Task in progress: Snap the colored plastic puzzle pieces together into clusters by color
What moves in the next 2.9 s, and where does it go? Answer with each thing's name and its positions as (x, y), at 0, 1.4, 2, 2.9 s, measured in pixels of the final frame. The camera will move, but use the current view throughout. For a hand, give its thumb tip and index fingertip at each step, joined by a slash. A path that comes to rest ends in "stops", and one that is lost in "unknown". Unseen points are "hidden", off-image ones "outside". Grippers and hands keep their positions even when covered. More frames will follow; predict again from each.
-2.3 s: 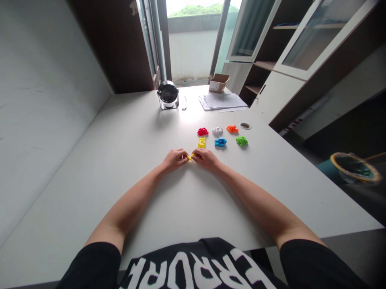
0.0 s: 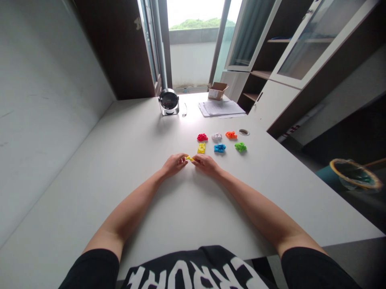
left hand: (187, 162)/(189, 159) (184, 161)/(186, 161) (177, 168)/(177, 154) (177, 169)/(177, 153)
right hand: (193, 161)/(195, 164) (193, 160)/(189, 154) unknown

